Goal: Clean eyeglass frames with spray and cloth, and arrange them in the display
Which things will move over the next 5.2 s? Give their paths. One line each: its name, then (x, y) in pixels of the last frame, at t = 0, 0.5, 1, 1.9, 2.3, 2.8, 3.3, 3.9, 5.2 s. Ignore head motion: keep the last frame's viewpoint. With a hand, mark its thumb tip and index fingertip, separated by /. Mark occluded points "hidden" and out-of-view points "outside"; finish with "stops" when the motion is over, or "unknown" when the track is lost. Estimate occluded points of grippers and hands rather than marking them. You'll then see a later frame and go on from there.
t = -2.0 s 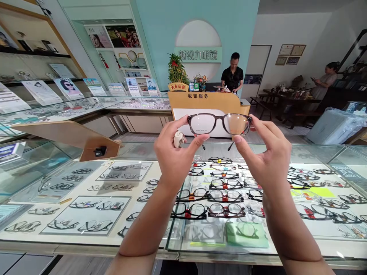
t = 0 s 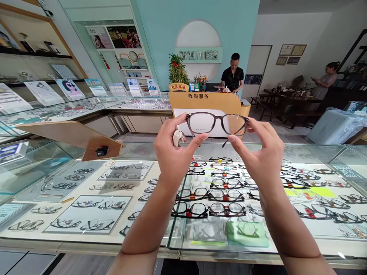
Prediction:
dark translucent-framed eyeglasses: (218, 124) (225, 123) (218, 124) (224, 129) (221, 131) (219, 132) (222, 128) (227, 132) (188, 172)
beige cleaning cloth: (178, 137) (185, 137) (184, 137) (187, 144) (181, 143) (182, 146) (187, 145) (210, 164) (141, 156)
left hand: (209, 134)/(189, 116) (213, 135)/(195, 114) (211, 135)/(185, 112) (219, 141)/(191, 116) (217, 147)/(188, 120) (219, 144)/(186, 123) (207, 135)/(191, 118) (217, 133)/(221, 145) (163, 161)/(151, 158)
right hand: (230, 136)/(240, 121) (232, 138)/(255, 110) (233, 140)/(251, 110) (260, 120)/(251, 121) (255, 122)/(245, 124) (249, 122)/(238, 126) (258, 126)/(246, 125) (226, 147)/(224, 144) (190, 180)/(190, 179)

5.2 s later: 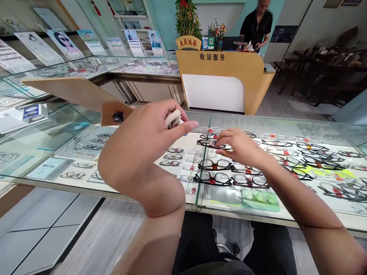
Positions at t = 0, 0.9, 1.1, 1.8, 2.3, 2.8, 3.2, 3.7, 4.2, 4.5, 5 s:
dark translucent-framed eyeglasses: (213, 143) (214, 153) stops
black round-framed eyeglasses: (213, 144) (213, 144) (211, 143) (245, 118) (254, 124) (253, 119) (248, 122) (247, 113) (245, 111) (245, 112) (251, 115)
beige cleaning cloth: (173, 118) (177, 125) (177, 127) (167, 109) (243, 124) (245, 110) (242, 108) (244, 107) (243, 103) (243, 103) (220, 95)
left hand: (198, 127)/(184, 122) (183, 131)/(182, 135) (184, 135)/(183, 138) (210, 111)/(204, 127) (278, 105)/(247, 116) (273, 117)/(262, 120) (269, 115)/(261, 119) (281, 116)/(261, 113) (283, 109)/(254, 110) (281, 109)/(254, 111) (239, 84)/(237, 88)
right hand: (215, 151)/(215, 150) (212, 144)/(213, 146) (210, 145)/(211, 144) (257, 118)/(252, 114) (297, 118)/(280, 115) (303, 117)/(285, 116) (294, 120)/(277, 120) (290, 118)/(273, 114) (284, 114)/(273, 113) (281, 105)/(275, 110) (286, 106)/(284, 114)

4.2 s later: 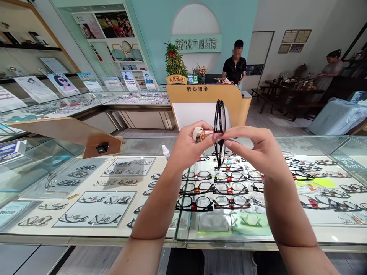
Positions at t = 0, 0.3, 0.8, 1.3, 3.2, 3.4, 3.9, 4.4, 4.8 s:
black round-framed eyeglasses: (220, 134) (220, 135) (226, 137) (234, 126) (258, 115) (256, 116) (261, 113) (233, 124) (213, 137)
beige cleaning cloth: (198, 135) (198, 135) (184, 129) (177, 129) hidden hidden hidden hidden hidden
small white spray bottle: (166, 153) (166, 153) (166, 153) (166, 153) (166, 153) (166, 154) (177, 138) hidden (179, 137)
left hand: (226, 138)/(210, 139) (224, 138)/(209, 140) (197, 121)/(198, 123) (195, 119)/(192, 115) (163, 146)/(162, 157) (175, 151)/(161, 152) (176, 133)/(174, 133) (169, 112)/(193, 151) (193, 120)/(195, 140)
right hand: (225, 143)/(219, 142) (222, 136)/(224, 138) (227, 136)/(232, 141) (238, 126)/(240, 131) (268, 108)/(248, 119) (265, 110)/(248, 120) (269, 105)/(252, 116) (235, 120)/(232, 127) (210, 136)/(216, 142)

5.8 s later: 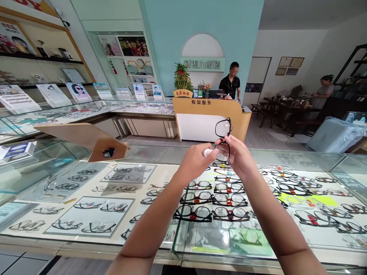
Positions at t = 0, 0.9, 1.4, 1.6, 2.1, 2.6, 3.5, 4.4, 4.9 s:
black round-framed eyeglasses: (223, 140) (239, 161) (235, 163) (235, 163) (235, 163) (235, 164) (233, 164) (228, 147) (239, 139)
beige cleaning cloth: hidden hidden hidden hidden hidden (150, 156) (186, 168) (209, 152) (216, 150)
small white spray bottle: (208, 153) (173, 157) (173, 161) stops
left hand: (218, 150)/(205, 159) (177, 161)/(174, 157) (172, 164)/(167, 158) (168, 173)/(163, 173) unknown
right hand: (224, 135)/(224, 142) (242, 159)/(239, 160) (237, 162)/(235, 162) (237, 162)/(236, 162) (237, 162)/(236, 162) (237, 162)/(236, 162) (236, 163)/(233, 163) (230, 148)/(229, 150) (240, 139)/(241, 143)

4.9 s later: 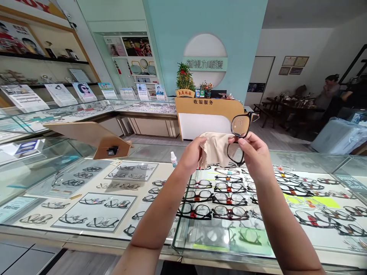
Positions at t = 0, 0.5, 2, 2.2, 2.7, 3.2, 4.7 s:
beige cleaning cloth: (216, 150) (217, 156) (225, 157) (224, 157) (227, 157) (228, 157) (230, 154)
left hand: (208, 138)/(213, 139) (212, 142)/(214, 145) (232, 146)/(228, 138) (232, 146)/(229, 140) (235, 148)/(229, 150) (240, 154)/(235, 149) (240, 154)/(237, 143)

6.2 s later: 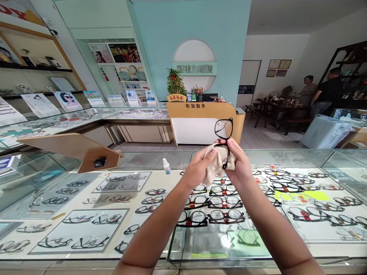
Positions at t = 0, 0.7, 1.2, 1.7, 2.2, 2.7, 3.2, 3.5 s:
black round-framed eyeglasses: (223, 142) (213, 156) (214, 160) (215, 160) (217, 160) (214, 162) (212, 163) (216, 156)
beige cleaning cloth: (217, 160) (201, 153) (203, 155) (204, 156) (205, 156) (204, 156) (205, 156) (199, 151)
left hand: (219, 150)/(224, 150) (200, 139)/(202, 147) (203, 139)/(206, 151) (216, 155)/(211, 147) (210, 152)/(211, 150) (204, 139)/(207, 152) (210, 144)/(207, 151) (192, 134)/(197, 140)
right hand: (227, 139)/(227, 146) (214, 154)/(215, 159) (212, 159)/(210, 162) (215, 158)/(212, 159) (218, 157)/(216, 158) (212, 160)/(209, 161) (212, 162)/(208, 161) (219, 153)/(220, 158)

